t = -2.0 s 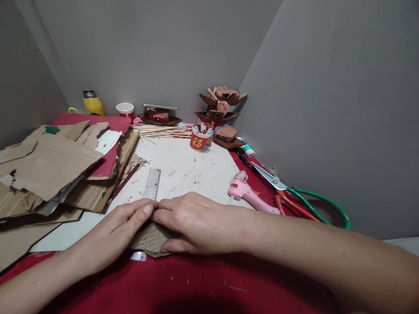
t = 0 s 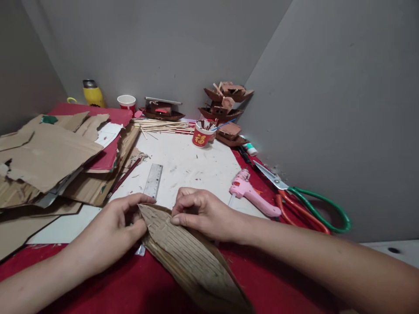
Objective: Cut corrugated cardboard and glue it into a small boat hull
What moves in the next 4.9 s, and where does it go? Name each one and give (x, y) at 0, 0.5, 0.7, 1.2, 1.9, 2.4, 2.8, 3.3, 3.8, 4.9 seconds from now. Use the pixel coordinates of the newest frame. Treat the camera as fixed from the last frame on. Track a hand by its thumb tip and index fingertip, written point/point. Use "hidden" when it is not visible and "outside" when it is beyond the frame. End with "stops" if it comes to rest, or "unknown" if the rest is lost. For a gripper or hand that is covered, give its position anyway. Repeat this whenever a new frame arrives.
cardboard boat hull: (187, 270) (194, 267) (196, 266) (204, 273) outside (284, 294) (268, 272) (272, 243) (280, 241) (252, 254)
pointed corrugated cardboard panel: (195, 257) (198, 260) (198, 259) (206, 269) outside (280, 296) (263, 273) (267, 244) (276, 244) (248, 254)
left hand: (151, 224)/(159, 205) (156, 224)/(164, 216) (160, 225)/(165, 220) (165, 219)/(166, 212) (269, 253)/(244, 242) (296, 265)/(274, 243) (285, 277)/(276, 254) (274, 276)/(254, 249) (270, 274)/(256, 256) (252, 290)/(254, 267)
right hand: (171, 222)/(172, 224) (175, 230)/(175, 229) (175, 232)/(179, 233) (183, 226)/(170, 214) (239, 223)/(231, 233) (295, 214)/(277, 212) (289, 204)/(268, 196) (304, 195)/(291, 191) (332, 203)/(318, 199) (275, 200)/(255, 190)

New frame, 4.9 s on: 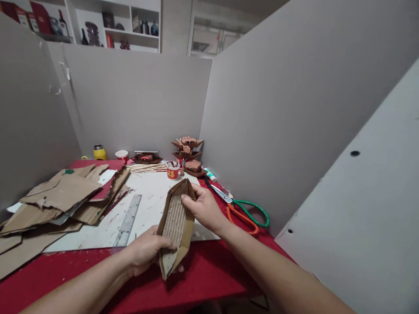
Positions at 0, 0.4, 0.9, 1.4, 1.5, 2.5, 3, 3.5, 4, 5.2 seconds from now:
cardboard boat hull: (176, 228) (172, 250) (171, 251) (170, 251) (171, 251) (170, 249) (168, 247) (147, 213) (151, 209) (156, 209)
pointed corrugated cardboard panel: (174, 228) (170, 252) (169, 250) (169, 253) (169, 253) (169, 250) (167, 248) (147, 212) (151, 210) (156, 212)
metal ruler: (129, 220) (129, 220) (129, 220) (129, 220) (129, 220) (129, 220) (129, 220) hidden hidden (130, 199)
left hand: (177, 249)/(184, 242) (178, 226)/(179, 229) (171, 218)/(176, 213) (168, 218)/(174, 210) (168, 218)/(174, 209) (168, 217)/(171, 204) (167, 215)/(171, 206) (139, 196)/(135, 190) (140, 199)/(136, 190) (138, 205)/(137, 201)
right hand: (182, 197)/(175, 194) (176, 211)/(168, 208) (175, 214)/(168, 212) (172, 212)/(170, 214) (171, 212)/(169, 214) (173, 201)/(174, 211) (172, 200)/(168, 207) (163, 233)/(158, 226) (171, 227)/(166, 221) (175, 206)/(175, 200)

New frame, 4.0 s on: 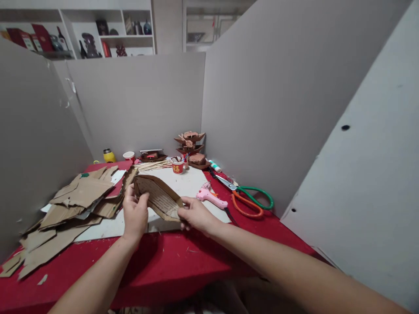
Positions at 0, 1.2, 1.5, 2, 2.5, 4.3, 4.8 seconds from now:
cardboard boat hull: (159, 199) (164, 200) (166, 202) (169, 204) (167, 209) (173, 208) (168, 207)
pointed corrugated cardboard panel: (159, 200) (165, 203) (167, 204) (170, 206) (167, 211) (173, 208) (168, 208)
pink hot glue gun: (209, 195) (209, 195) (209, 195) (209, 195) (209, 195) (226, 166) (179, 180)
left hand: (149, 191)/(145, 183) (148, 198)/(147, 195) (151, 198)/(150, 198) (154, 200)/(152, 198) unknown
right hand: (178, 214)/(173, 209) (181, 197)/(181, 192) (181, 198)/(181, 194) (182, 198)/(182, 194) (180, 202)/(180, 198) (230, 170)/(232, 177) (177, 191)/(173, 194)

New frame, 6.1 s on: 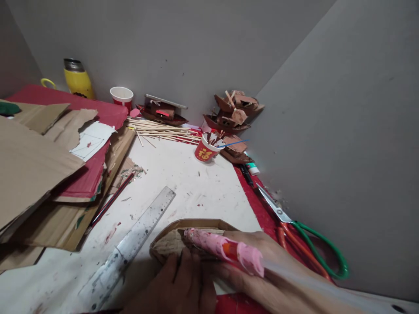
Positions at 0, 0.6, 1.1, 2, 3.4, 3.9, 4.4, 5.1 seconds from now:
cardboard boat hull: (193, 242) (197, 244) (197, 243) (197, 241) (192, 244) (204, 241) (201, 241) (210, 242)
pointed corrugated cardboard panel: (183, 244) (195, 243) (195, 243) (197, 240) (191, 239) (202, 237) (199, 236) (208, 238)
pink hot glue gun: (227, 249) (253, 256) (259, 256) (338, 260) (341, 254) (293, 229) (275, 223) (267, 230)
left hand: (202, 289)/(204, 272) (200, 288)/(205, 269) (199, 288)/(205, 268) (199, 280)/(213, 264) (227, 266)/(234, 250) (238, 272)/(244, 253) (239, 277)/(245, 258) (240, 283)/(240, 271)
right hand: (216, 264)/(202, 266) (239, 267)/(213, 242) (244, 267)/(215, 234) (291, 251)/(263, 219) (297, 252)/(271, 214) (261, 226)/(250, 197) (254, 230)/(249, 237) (250, 238)/(236, 203)

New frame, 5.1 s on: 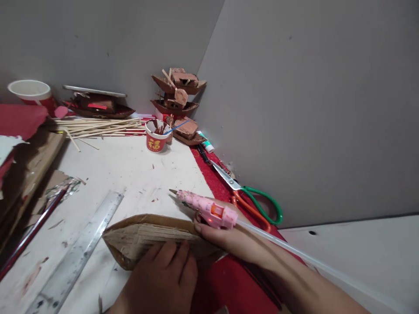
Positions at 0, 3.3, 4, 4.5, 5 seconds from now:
cardboard boat hull: (160, 242) (175, 269) (182, 285) (183, 282) (178, 290)
pointed corrugated cardboard panel: (158, 238) (176, 272) (183, 289) (183, 285) (175, 289)
pink hot glue gun: (211, 210) (210, 235) (208, 239) (208, 240) (193, 255)
left hand: (191, 271)/(193, 257) (120, 267)/(114, 289) (125, 291)/(122, 285) (124, 277)/(118, 297) (128, 279)/(115, 304)
right hand: (195, 224)/(180, 193) (204, 243)/(204, 243) (210, 250)/(214, 254) (206, 249)/(211, 254) unknown

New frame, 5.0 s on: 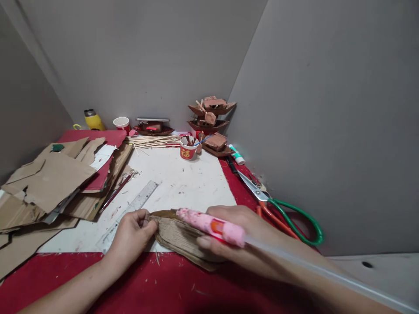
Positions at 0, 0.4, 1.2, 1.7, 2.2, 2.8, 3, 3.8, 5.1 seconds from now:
cardboard boat hull: (189, 240) (191, 246) (191, 245) (192, 245) (187, 238) (187, 238) (188, 237) (188, 236) (183, 233)
pointed corrugated cardboard panel: (187, 239) (188, 245) (188, 244) (187, 243) (180, 229) (180, 229) (182, 232) stops
pink hot glue gun: (201, 222) (186, 222) (190, 220) (194, 224) (197, 236) (191, 244) (198, 250) (207, 257) (272, 221)
left hand: (160, 221)/(153, 231) (158, 221)/(149, 232) (158, 221)/(150, 232) (159, 220)/(151, 231) (160, 219)/(151, 230) (160, 219)/(151, 231) (160, 219)/(151, 231) (159, 218)/(148, 231) (147, 208)/(138, 221)

